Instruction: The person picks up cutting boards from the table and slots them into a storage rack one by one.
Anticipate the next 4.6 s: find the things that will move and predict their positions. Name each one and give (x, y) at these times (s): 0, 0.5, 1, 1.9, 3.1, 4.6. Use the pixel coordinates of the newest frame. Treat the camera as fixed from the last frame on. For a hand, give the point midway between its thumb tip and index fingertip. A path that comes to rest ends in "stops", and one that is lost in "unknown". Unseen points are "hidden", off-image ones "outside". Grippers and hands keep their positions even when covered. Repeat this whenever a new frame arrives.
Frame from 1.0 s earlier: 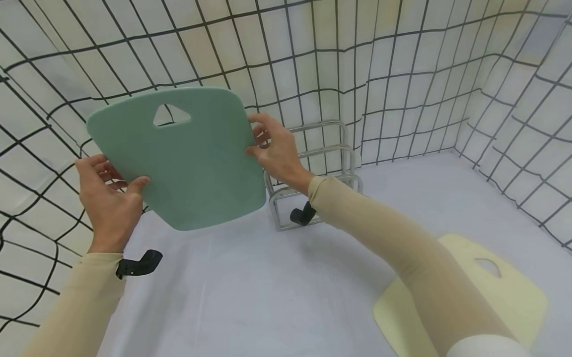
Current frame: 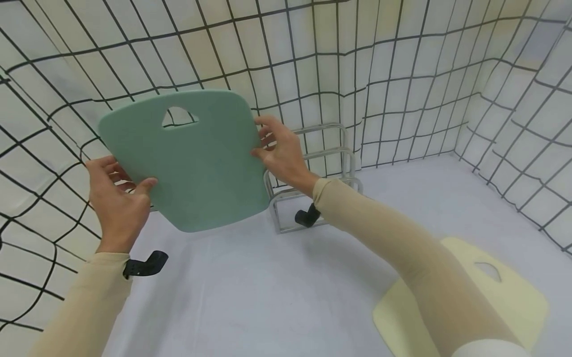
green cutting board: (193, 162) (194, 162) (196, 161) (199, 158) (203, 155) (217, 149)
left hand: (129, 165) (131, 165) (133, 164) (136, 161) (140, 157) (155, 150)
right hand: (242, 137) (244, 137) (248, 137) (250, 135) (254, 132) (268, 127)

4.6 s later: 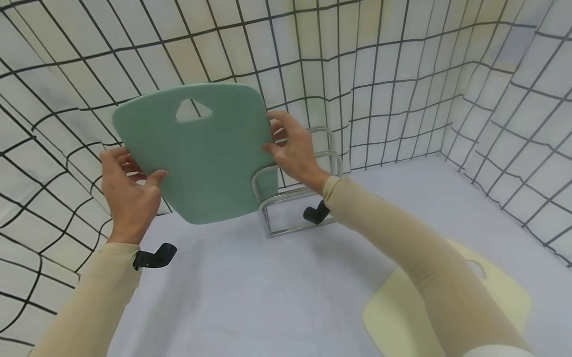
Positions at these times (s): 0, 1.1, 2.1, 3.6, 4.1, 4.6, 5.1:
green cutting board: (204, 155) (211, 151) (219, 148) (243, 142) (246, 141) (251, 139) (253, 140)
left hand: (141, 156) (148, 152) (157, 149) (181, 143) (186, 142) (191, 140) (194, 141)
right hand: (254, 132) (262, 128) (270, 125) (291, 120) (295, 118) (299, 117) (301, 116)

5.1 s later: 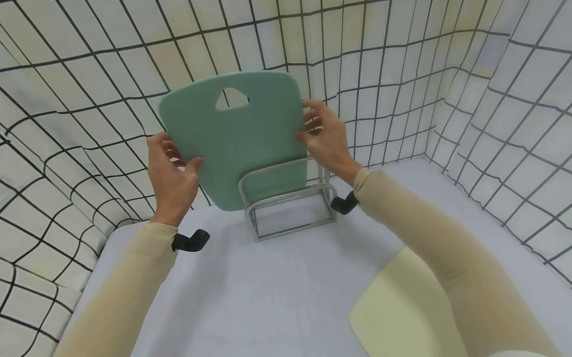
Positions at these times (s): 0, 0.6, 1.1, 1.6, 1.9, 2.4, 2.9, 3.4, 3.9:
green cutting board: (240, 143) (244, 142) (247, 142) (250, 142) (252, 142) (257, 141) (259, 140) (263, 140) (267, 140)
left hand: (179, 145) (184, 145) (188, 146) (192, 146) (194, 146) (200, 144) (201, 144) (205, 143) (210, 144)
right hand: (287, 119) (291, 118) (294, 118) (298, 118) (300, 117) (304, 117) (305, 117) (309, 117) (313, 119)

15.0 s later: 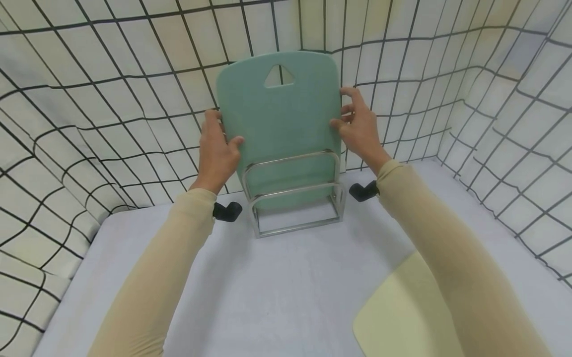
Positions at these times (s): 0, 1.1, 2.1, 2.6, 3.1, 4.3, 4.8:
left hand: (224, 125) (215, 135) (230, 160) (243, 172) (273, 194) (331, 242) (346, 253)
right hand: (325, 106) (330, 116) (354, 150) (368, 168) (380, 184) (401, 234) (408, 242)

